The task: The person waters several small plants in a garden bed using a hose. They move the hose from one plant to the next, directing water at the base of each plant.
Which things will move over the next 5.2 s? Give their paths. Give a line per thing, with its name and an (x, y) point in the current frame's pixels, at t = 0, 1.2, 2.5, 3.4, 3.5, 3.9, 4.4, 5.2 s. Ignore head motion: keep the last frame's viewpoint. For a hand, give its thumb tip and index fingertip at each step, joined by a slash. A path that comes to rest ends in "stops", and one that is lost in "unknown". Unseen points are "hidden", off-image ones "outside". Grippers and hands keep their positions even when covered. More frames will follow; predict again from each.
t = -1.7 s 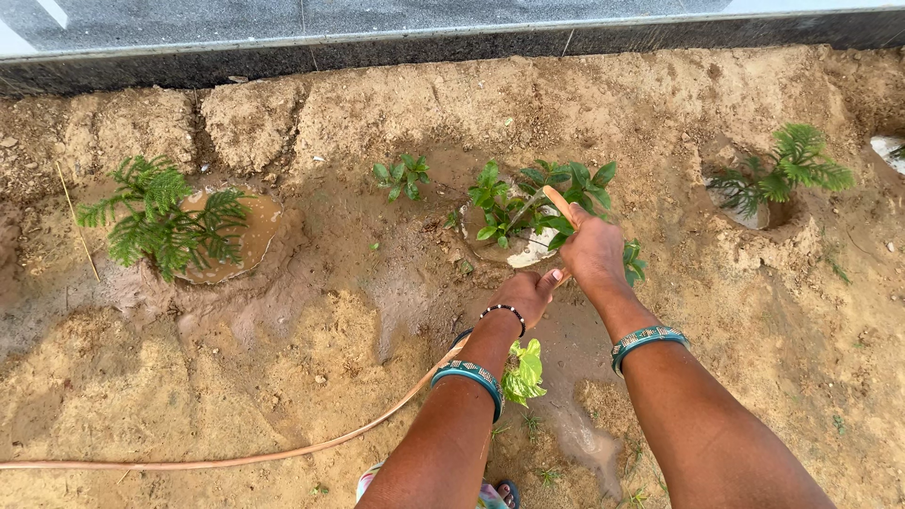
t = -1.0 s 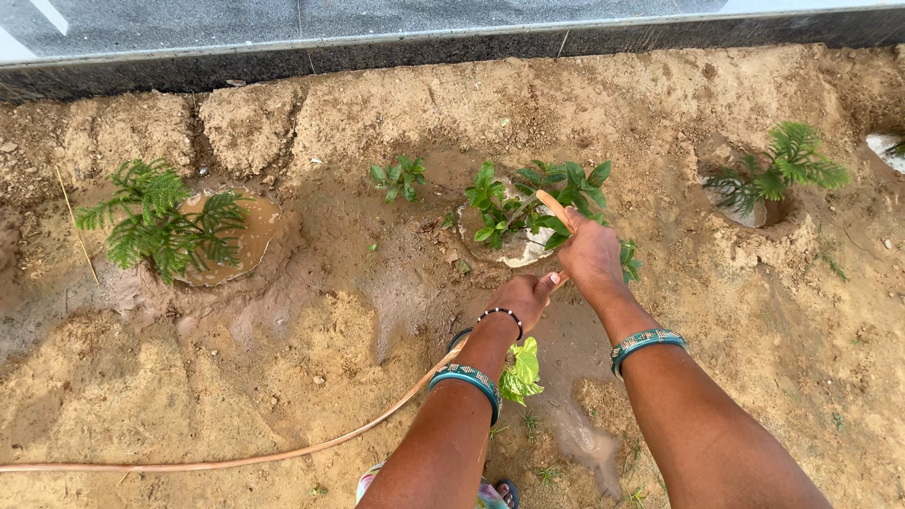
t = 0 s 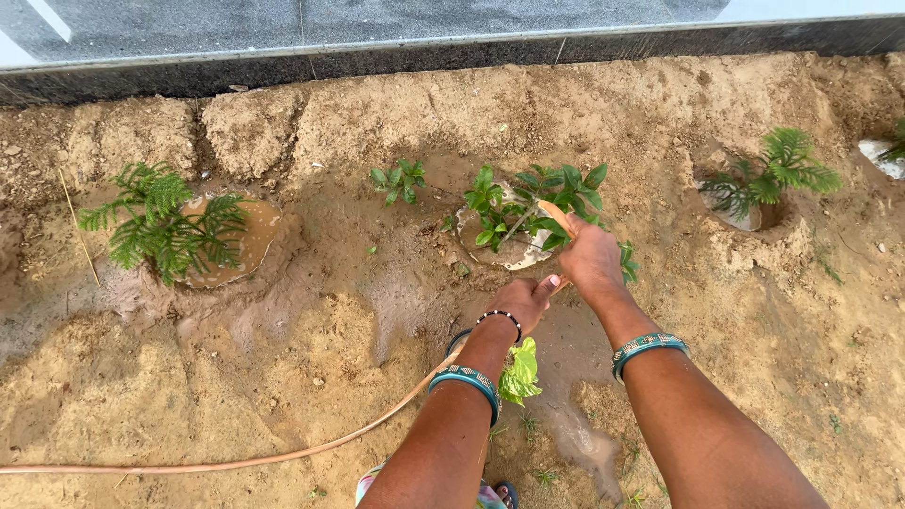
orange garden hose: (561, 281) (541, 234) (554, 264) (561, 277) (563, 280) (560, 280) (584, 303) (867, 224)
left hand: (558, 276)/(544, 311) (530, 247)/(519, 262) (548, 278)/(538, 286) (560, 288)/(543, 309) (563, 289)/(546, 309) (559, 290)/(542, 309) (582, 316)/(562, 337) (869, 245)/(837, 274)
right hand: (571, 250)/(569, 215) (582, 198)/(584, 221) (557, 242)/(564, 223) (565, 254)/(571, 236) (566, 256)/(573, 237) (564, 255)/(568, 237) (592, 275)/(595, 263) outside/(899, 144)

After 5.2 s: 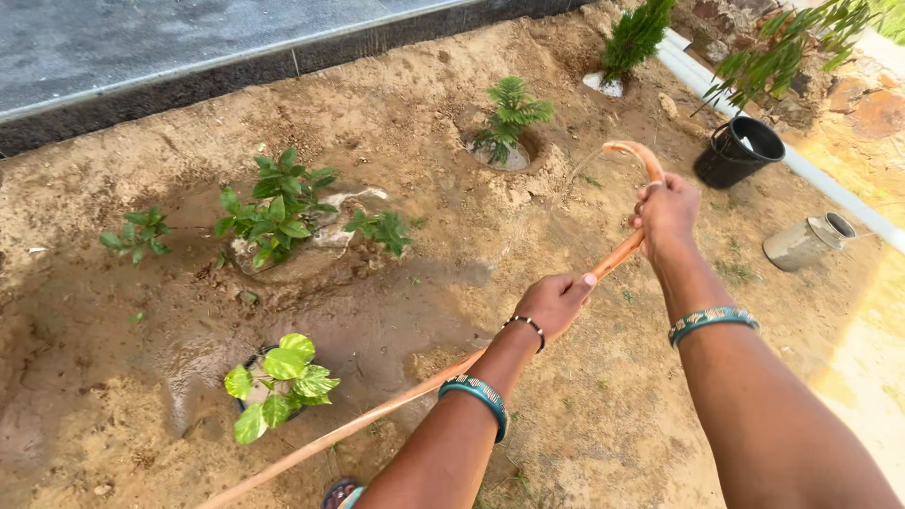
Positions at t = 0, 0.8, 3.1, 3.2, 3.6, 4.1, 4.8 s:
orange garden hose: (614, 259) (691, 229) (594, 320) (641, 328) (742, 277) (761, 254) (763, 249)
left hand: (594, 281)/(582, 311) (697, 246)/(686, 272) (773, 297)/(729, 315) (766, 300)/(726, 312) (719, 299)/(687, 305) (773, 263)/(733, 282) (765, 256)/(735, 271)
right hand: (652, 186)/(647, 178) (695, 169)/(689, 155) unknown

